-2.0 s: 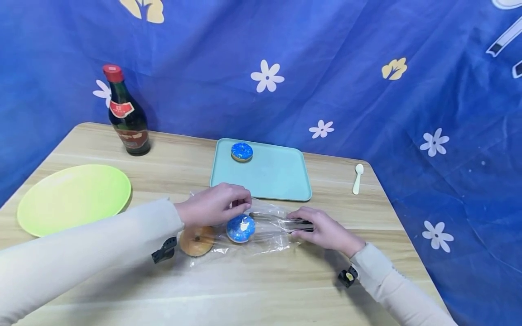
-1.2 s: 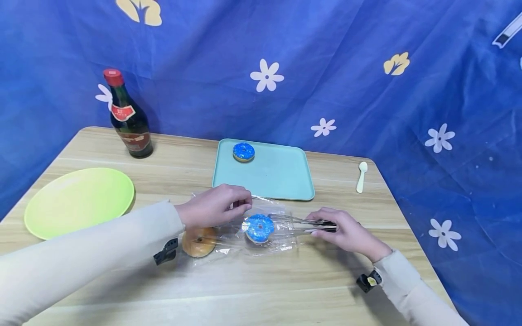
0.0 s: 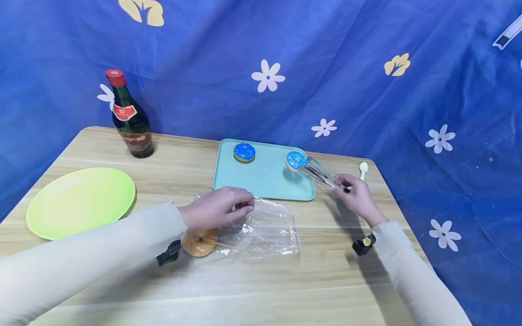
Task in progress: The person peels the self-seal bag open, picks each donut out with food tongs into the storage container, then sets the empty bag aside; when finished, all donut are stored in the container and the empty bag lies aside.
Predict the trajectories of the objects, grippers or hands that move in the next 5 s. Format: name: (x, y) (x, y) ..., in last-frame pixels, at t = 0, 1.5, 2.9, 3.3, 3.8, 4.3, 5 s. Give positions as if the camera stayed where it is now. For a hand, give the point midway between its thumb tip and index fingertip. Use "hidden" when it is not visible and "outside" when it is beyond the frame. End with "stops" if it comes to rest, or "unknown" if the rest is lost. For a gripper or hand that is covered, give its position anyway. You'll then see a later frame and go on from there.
metal food tongs: (325, 177) (311, 169) (328, 225) (311, 229) (289, 230) (270, 225) (263, 223)
light blue frosted donut: (297, 162) (281, 154) stops
right hand: (319, 184) (303, 173) (317, 229) (296, 234) (269, 229) (252, 226) (247, 222)

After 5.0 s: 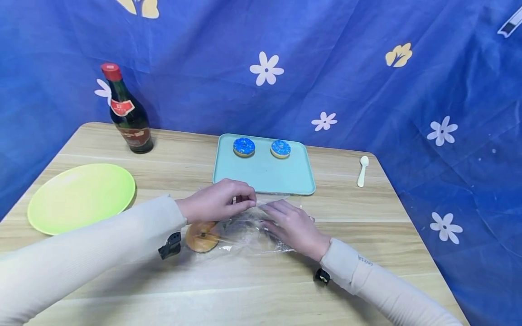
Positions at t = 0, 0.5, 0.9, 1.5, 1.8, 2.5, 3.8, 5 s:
metal food tongs: (263, 218) (263, 218) (265, 215) (282, 217) (291, 222) (325, 230) (297, 187) (292, 189)
chocolate sprinkle donut: hidden hidden hidden (233, 215) (236, 221) (279, 219) (256, 169) (245, 172)
right hand: (247, 217) (246, 213) (249, 213) (266, 220) (277, 227) (319, 232) (285, 187) (277, 190)

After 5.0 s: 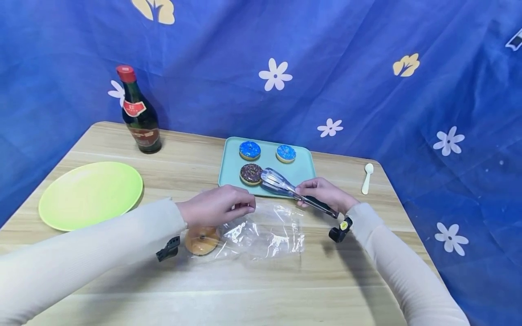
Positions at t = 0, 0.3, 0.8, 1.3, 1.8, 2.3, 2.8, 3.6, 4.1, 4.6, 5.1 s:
metal food tongs: (297, 193) (305, 193) (324, 202) (339, 224) (327, 225) (314, 227) (287, 231) (261, 230) (258, 228) (258, 227) (262, 227)
right hand: (282, 194) (290, 194) (312, 202) (329, 227) (316, 229) (299, 230) (270, 231) (247, 229) (244, 226) (247, 224) (251, 228)

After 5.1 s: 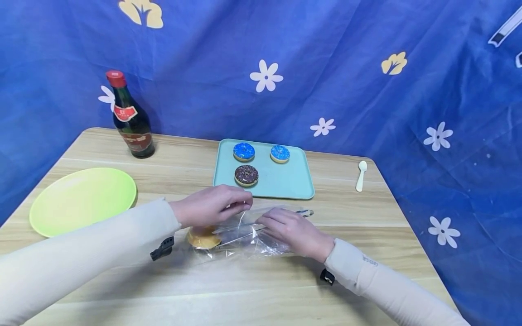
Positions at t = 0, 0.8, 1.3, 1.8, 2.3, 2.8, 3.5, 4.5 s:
metal food tongs: (257, 227) (296, 229) (319, 227) (327, 217) (331, 202) (316, 205) (321, 207) (338, 203)
chocolate sprinkle donut: (204, 238) (245, 235) (266, 228) (282, 210) (291, 173) (279, 176) (283, 179) (283, 179)
left hand: (233, 212) (227, 211) (221, 210) (216, 207) (217, 209) (218, 212) (219, 213) (226, 217)
right hand: (246, 228) (283, 232) (305, 231) (321, 222) (317, 201) (300, 204) (304, 207) (324, 199)

